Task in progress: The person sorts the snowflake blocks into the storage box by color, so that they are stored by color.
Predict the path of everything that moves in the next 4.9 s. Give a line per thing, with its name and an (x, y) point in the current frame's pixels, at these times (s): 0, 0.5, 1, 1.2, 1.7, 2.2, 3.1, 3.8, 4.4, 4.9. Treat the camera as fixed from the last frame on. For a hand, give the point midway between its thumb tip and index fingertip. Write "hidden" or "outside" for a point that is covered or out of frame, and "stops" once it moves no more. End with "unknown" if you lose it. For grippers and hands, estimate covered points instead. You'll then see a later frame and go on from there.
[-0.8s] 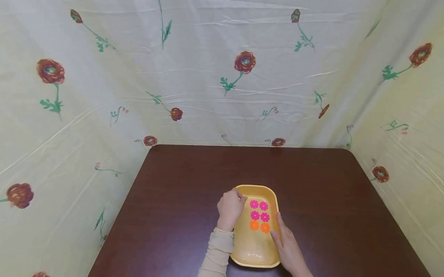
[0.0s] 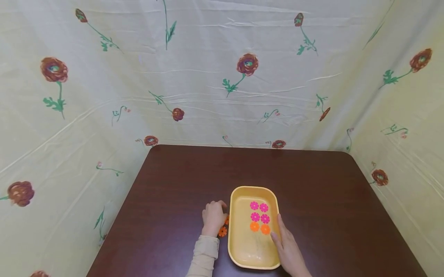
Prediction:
orange snowflake block: (227, 219) (227, 219) (225, 218) (224, 216) (228, 202) (253, 205) (267, 242) stops
left hand: (221, 210) (221, 216) (218, 217) (216, 214) (220, 198) (242, 201) (262, 230) (262, 231) (256, 219) (227, 202)

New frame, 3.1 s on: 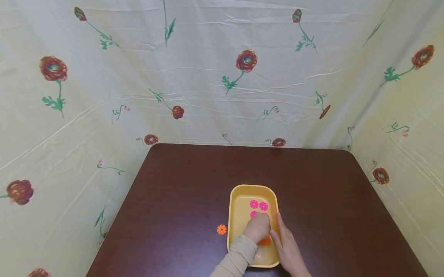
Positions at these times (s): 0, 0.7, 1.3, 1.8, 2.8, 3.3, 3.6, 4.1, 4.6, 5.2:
orange snowflake block: (221, 229) (221, 229) (221, 229) (221, 229) (222, 229) (221, 227) (220, 226) (218, 217) (234, 202) (254, 228)
left hand: (261, 228) (261, 230) (255, 217) (226, 200) (215, 227) (214, 227) (214, 226) (211, 212) (226, 197) (247, 222)

